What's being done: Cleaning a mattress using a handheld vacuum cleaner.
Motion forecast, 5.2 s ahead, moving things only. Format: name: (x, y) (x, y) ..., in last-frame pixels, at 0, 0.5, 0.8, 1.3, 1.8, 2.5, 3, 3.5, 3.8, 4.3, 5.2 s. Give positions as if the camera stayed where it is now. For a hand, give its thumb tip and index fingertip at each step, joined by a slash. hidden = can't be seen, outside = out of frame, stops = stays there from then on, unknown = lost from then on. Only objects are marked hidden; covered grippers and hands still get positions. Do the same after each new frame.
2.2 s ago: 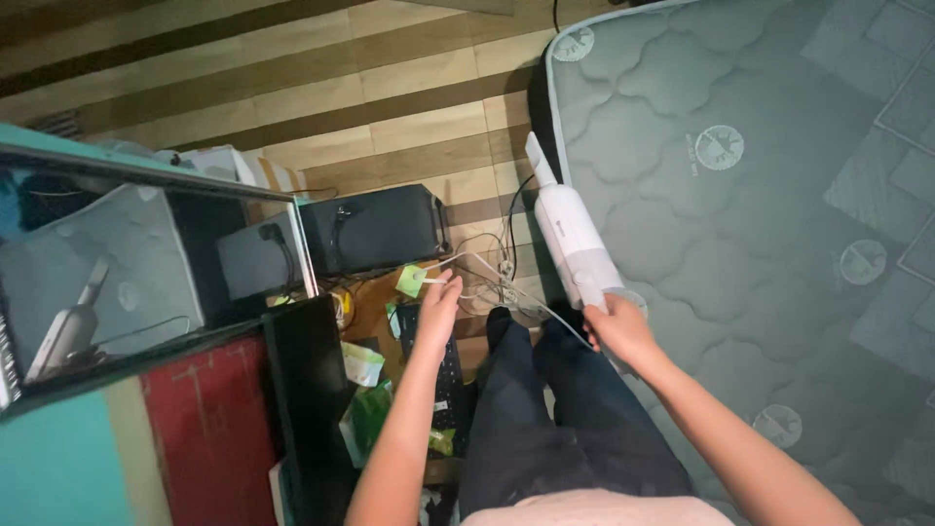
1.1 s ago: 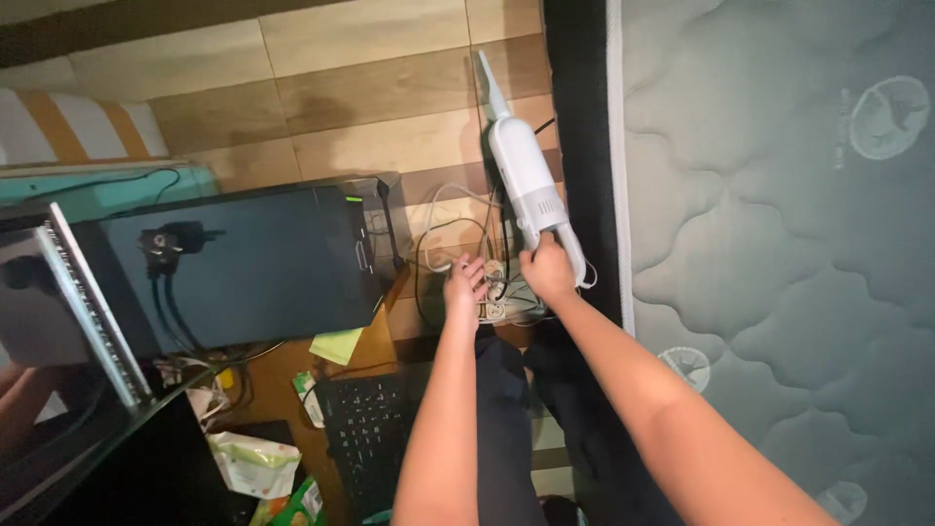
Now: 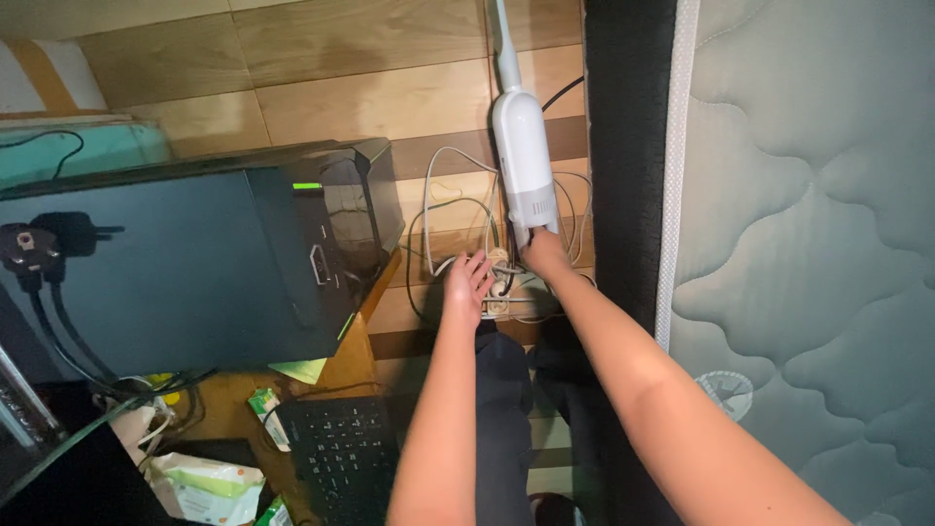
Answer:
white handheld vacuum cleaner: (523, 156) (497, 155) outside stops
gray quilted mattress: (825, 248) (825, 248) (825, 248) (825, 248) (825, 248) outside outside outside outside outside outside
left hand: (461, 255)/(477, 251) (464, 252)/(480, 250) (476, 238)/(493, 239) (571, 47)/(573, 58) outside outside outside outside outside outside outside
right hand: (526, 244)/(533, 233) (511, 244)/(517, 233) (537, 269)/(542, 270) (750, 246)/(739, 249) (803, 273)/(793, 282) (891, 318)/(861, 312) (934, 317)/(916, 328) outside outside outside outside

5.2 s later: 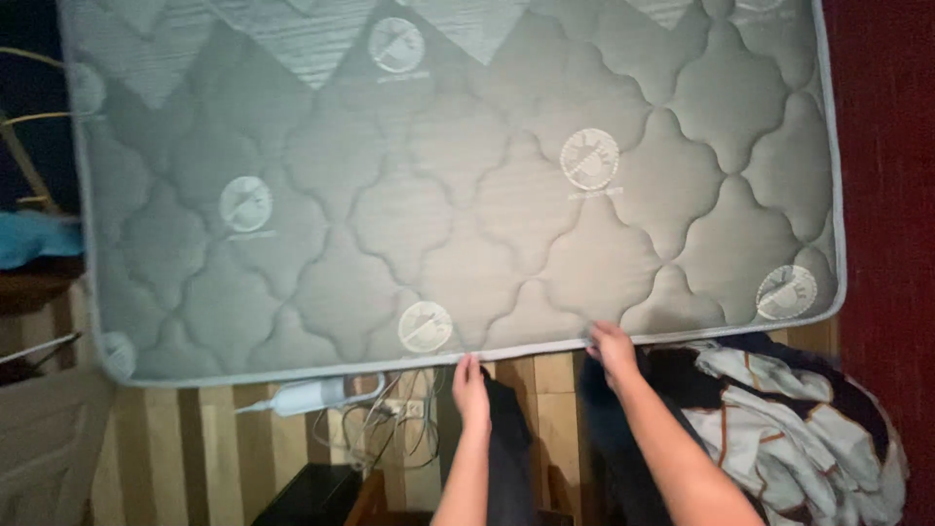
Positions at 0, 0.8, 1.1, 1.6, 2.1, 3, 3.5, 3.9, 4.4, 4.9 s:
white handheld vacuum cleaner: (308, 396) (308, 396) (308, 396) (308, 396) (308, 396) (308, 396) (598, 405) (598, 394) (695, 492) outside
gray quilted mattress: (453, 131) (887, 402) stops
left hand: (469, 362)/(468, 354) (663, 388)/(581, 357) (770, 477)/(679, 456) outside outside outside outside outside outside outside
right hand: (595, 329)/(593, 323) (698, 330)/(672, 261) (789, 382)/(743, 319) outside/(928, 389) outside (748, 463)/(740, 452) (657, 462)/(650, 445) (649, 449)/(645, 441) (758, 513)/(787, 520) outside

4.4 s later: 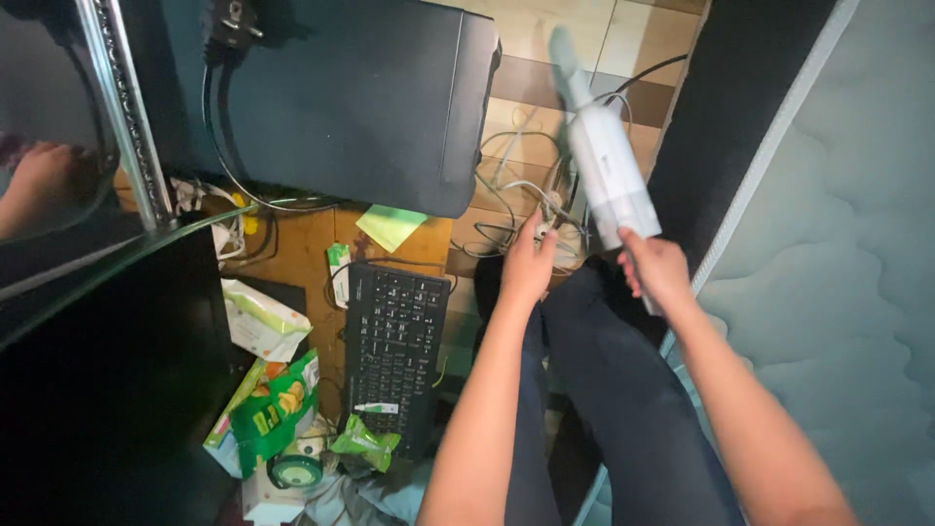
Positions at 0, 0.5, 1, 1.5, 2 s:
white handheld vacuum cleaner: (611, 175) (551, 213) (537, 211) (547, 185) (534, 211)
left hand: (551, 232)/(537, 210) (539, 221)/(539, 211) (533, 222)/(528, 215) (547, 198)/(533, 194) (519, 222)/(530, 226)
right hand: (623, 231)/(624, 261) (557, 263)/(581, 271) (551, 252)/(578, 263) (566, 256)/(583, 248) (582, 271)/(584, 267)

